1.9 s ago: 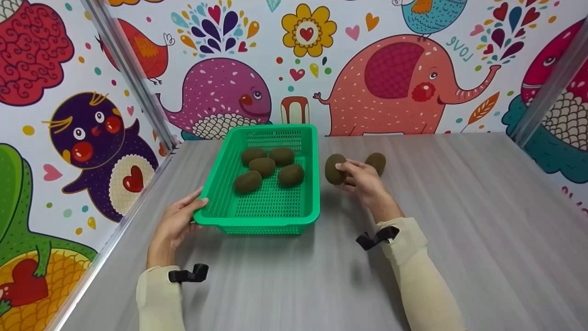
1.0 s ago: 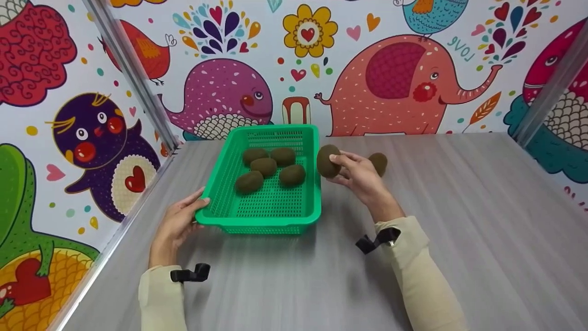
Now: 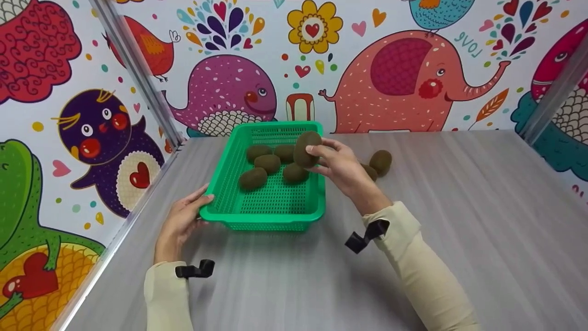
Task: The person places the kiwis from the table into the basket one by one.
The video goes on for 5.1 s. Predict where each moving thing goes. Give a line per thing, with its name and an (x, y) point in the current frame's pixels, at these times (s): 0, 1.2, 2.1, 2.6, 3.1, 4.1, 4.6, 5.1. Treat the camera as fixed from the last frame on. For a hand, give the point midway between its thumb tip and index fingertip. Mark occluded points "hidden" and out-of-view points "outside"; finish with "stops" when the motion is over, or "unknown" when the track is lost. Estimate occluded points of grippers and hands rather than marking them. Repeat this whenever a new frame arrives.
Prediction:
brown kiwi: (307, 150) (277, 163) (300, 204) stops
right hand: (311, 147) (278, 160) (286, 165) (303, 155) (324, 159) (354, 156) (367, 159) (369, 164)

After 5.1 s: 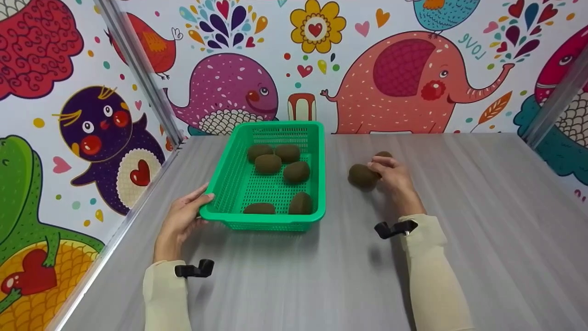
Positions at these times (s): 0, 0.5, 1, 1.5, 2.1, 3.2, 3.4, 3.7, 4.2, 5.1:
brown kiwi: (363, 177) (362, 177) (362, 177) (362, 178) (363, 175) (355, 166) (350, 165) (347, 161) (340, 159) (313, 145)
right hand: (370, 165) (366, 170) (362, 174) (363, 177) (365, 175) (355, 166) (350, 164) (347, 160) (340, 158) (313, 145)

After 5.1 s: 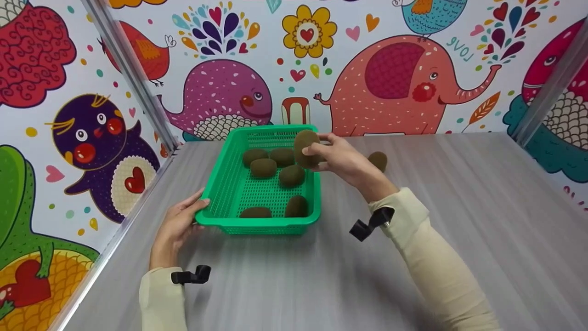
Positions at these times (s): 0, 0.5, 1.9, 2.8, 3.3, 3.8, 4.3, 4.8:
brown kiwi: (307, 148) (295, 149) (270, 177) (248, 184) stops
right hand: (308, 148) (294, 149) (269, 175) (277, 173) (283, 166) (297, 168) (318, 167) (349, 165)

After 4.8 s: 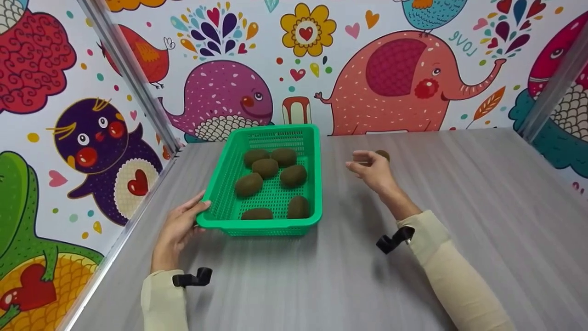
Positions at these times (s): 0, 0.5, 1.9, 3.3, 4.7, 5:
brown kiwi: (380, 159) (376, 164) (378, 163) (380, 163) (360, 161) (356, 159)
right hand: (350, 164) (377, 162) (383, 161) (382, 164) (362, 161) (358, 159)

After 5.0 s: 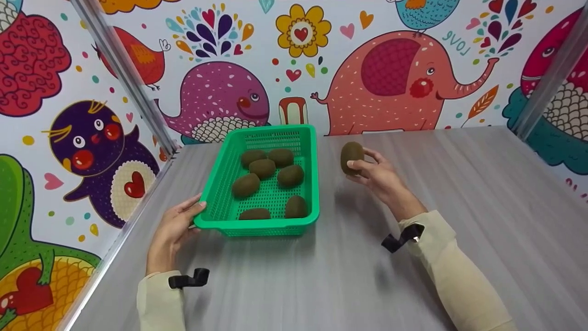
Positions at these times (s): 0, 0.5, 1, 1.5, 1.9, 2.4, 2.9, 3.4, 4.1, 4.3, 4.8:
brown kiwi: (352, 158) (342, 152) (319, 153) (301, 156) (289, 162) (277, 165) (277, 173) (277, 182) (272, 208) stops
right hand: (355, 159) (344, 152) (320, 153) (303, 156) (289, 162) (278, 167) (278, 175) (275, 185) (274, 183) (277, 177) (298, 167)

